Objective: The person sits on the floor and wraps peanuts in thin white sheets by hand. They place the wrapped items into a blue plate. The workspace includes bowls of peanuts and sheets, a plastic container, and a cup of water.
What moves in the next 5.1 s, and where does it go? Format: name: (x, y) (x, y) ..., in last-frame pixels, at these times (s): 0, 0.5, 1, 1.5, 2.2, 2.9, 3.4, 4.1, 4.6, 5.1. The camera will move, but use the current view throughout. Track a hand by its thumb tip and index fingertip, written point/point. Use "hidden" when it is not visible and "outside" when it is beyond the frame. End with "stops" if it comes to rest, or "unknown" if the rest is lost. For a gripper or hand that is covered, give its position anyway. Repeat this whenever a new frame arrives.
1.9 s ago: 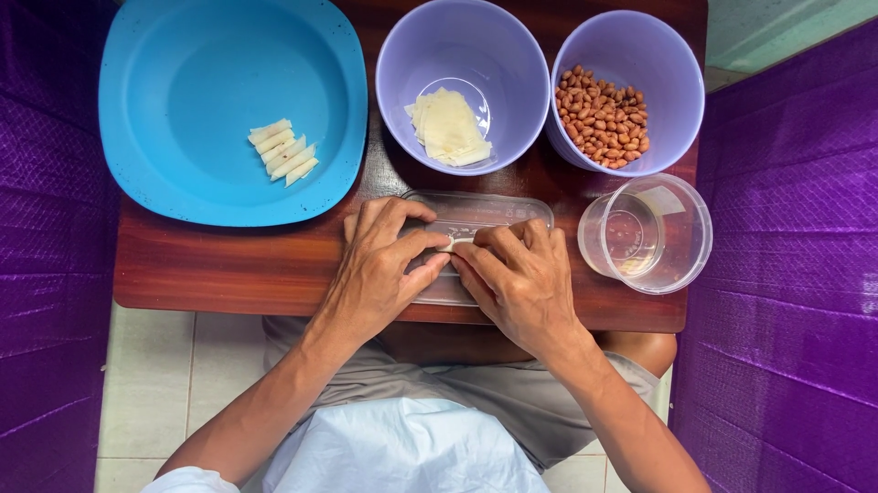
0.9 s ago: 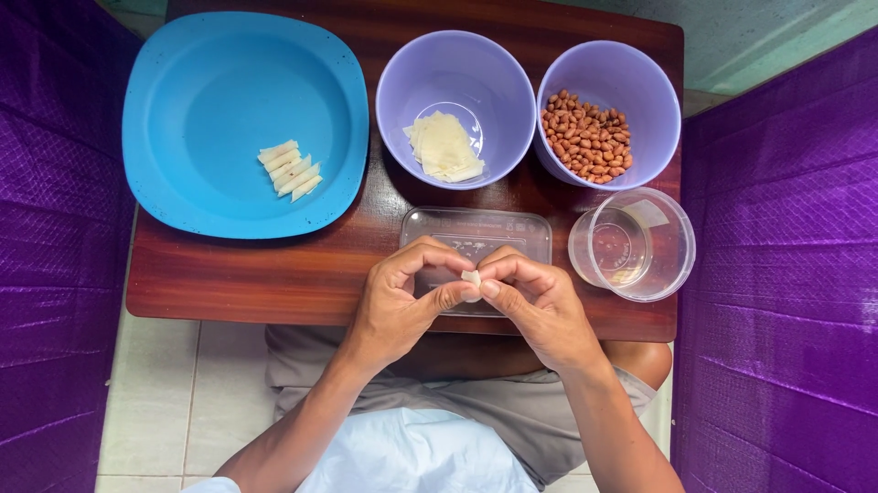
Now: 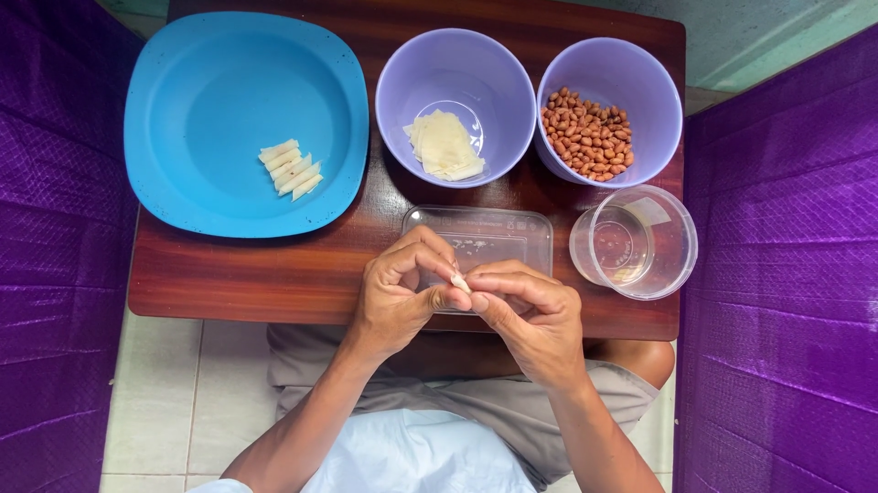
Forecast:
small white wrapped peanut roll: (461, 283) (464, 292) (437, 286) (370, 276) (259, 144) (274, 148) stops
left hand: (471, 297)/(459, 283) (465, 304)/(471, 271) (446, 294)/(444, 278) (386, 288)/(379, 272) (239, 147)/(244, 139) (256, 151)/(261, 149) (253, 144)/(261, 145) (319, 138)/(321, 116) (455, 139)/(445, 148) (492, 148)/(486, 145)
right hand: (466, 299)/(464, 285) (472, 293)/(464, 285) (444, 301)/(433, 285) (374, 289)/(365, 284) (256, 134)/(268, 137) (272, 141)/(281, 143) (269, 134)/(280, 139) (429, 88)/(421, 103) (529, 173)/(499, 147) (561, 167)/(549, 141)

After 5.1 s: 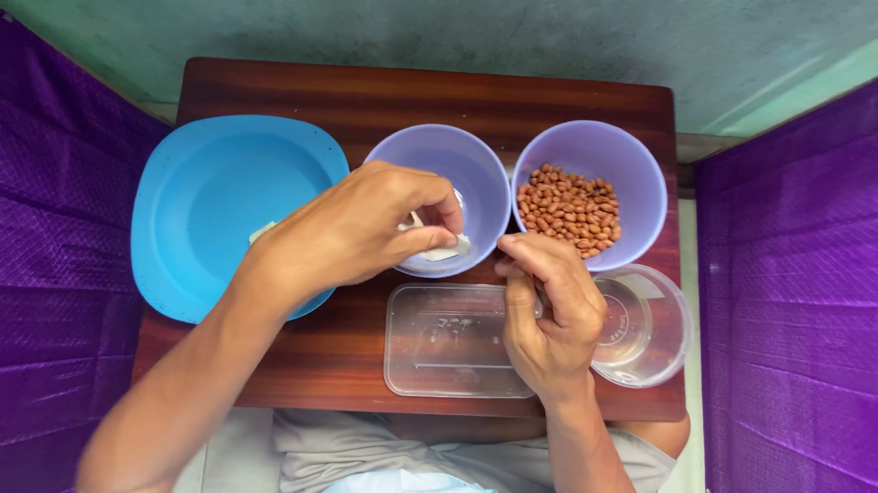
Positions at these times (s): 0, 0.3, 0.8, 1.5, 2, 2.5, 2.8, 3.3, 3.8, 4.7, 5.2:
thin white triangular wrapper sheet: (439, 241) (501, 318) (516, 379) (477, 430) (492, 378) (500, 351) (475, 349) (482, 367) (454, 341) stops
left hand: (451, 243)/(445, 239) (523, 338)/(520, 334) (518, 433)/(524, 410) outside/(483, 489) (487, 423)/(488, 411) (467, 390)/(473, 377) (417, 360)/(422, 323) (464, 396)/(471, 381) (433, 350)/(441, 338) (445, 363)/(447, 353) (520, 219)/(530, 227)
right hand: (521, 261)/(504, 238) (531, 336)/(558, 307) (546, 431)/(575, 393) outside/(530, 461) (507, 432)/(535, 410) (524, 381)/(545, 351) (481, 383)/(484, 374) (498, 382)/(488, 354) (478, 338)/(472, 321) (497, 355)/(487, 342) (538, 238)/(540, 197)

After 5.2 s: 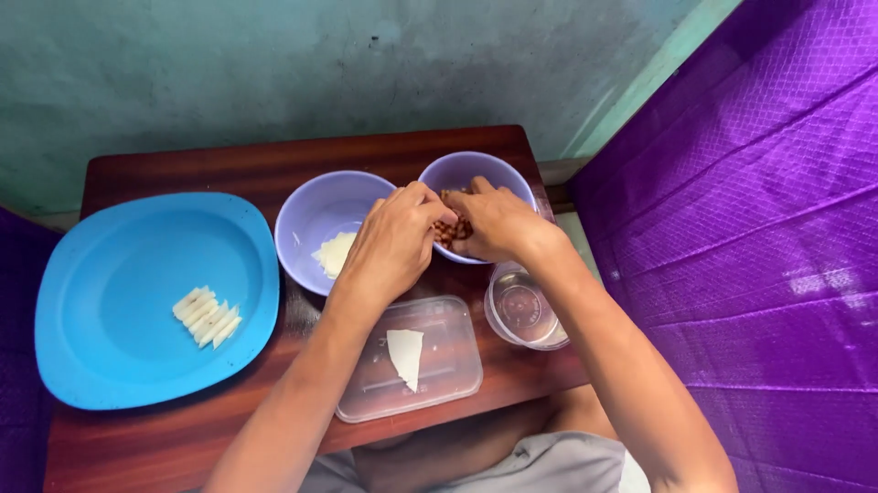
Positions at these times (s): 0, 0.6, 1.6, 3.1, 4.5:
thin white triangular wrapper sheet: (405, 355) (405, 355) (405, 355) (412, 335) (412, 332)
left hand: (431, 227)/(441, 232) (411, 221)/(437, 224) (406, 230)/(441, 209) (396, 354)/(403, 346) (408, 362)/(406, 359)
right hand: (453, 247)/(447, 216) (499, 175)/(491, 172) (476, 246)/(465, 234) (426, 366)/(415, 359) (423, 365)/(415, 361)

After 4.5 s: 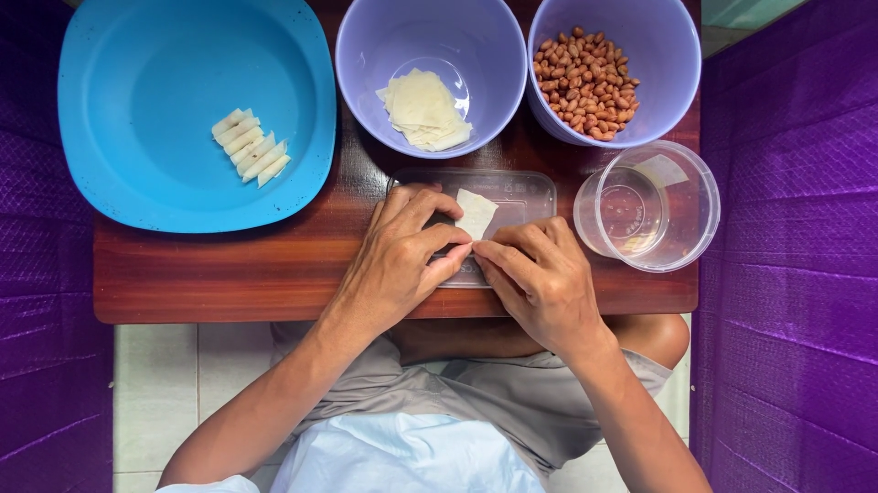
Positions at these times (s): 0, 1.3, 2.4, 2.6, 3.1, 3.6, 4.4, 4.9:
left hand: (467, 248)/(466, 245) (466, 242)/(466, 234) (468, 237)/(468, 229) (465, 239)/(466, 223) (466, 235)/(466, 226) (466, 233)/(466, 224) (468, 228)/(470, 211) (469, 225)/(471, 211)
right hand: (485, 256)/(478, 250) (484, 237)/(483, 235) (485, 239)/(481, 235) (482, 234)/(480, 230) (484, 229)/(481, 229) (482, 233)/(479, 228) (485, 226)/(482, 221) (487, 220)/(485, 218)

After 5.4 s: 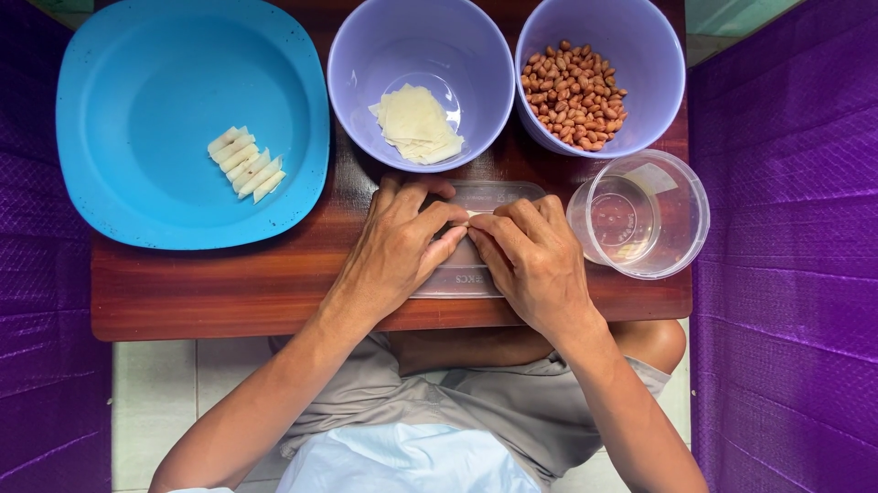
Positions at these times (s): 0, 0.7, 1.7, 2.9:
thin white triangular wrapper sheet: (472, 216) (460, 216) (461, 266) (295, 277)
left hand: (461, 231)/(464, 219) (442, 235)/(446, 215) (461, 273)/(455, 255) (302, 288)/(297, 254)
right hand: (479, 229)/(475, 224) (478, 222)/(476, 217) (468, 269)/(455, 271) (303, 290)/(299, 285)

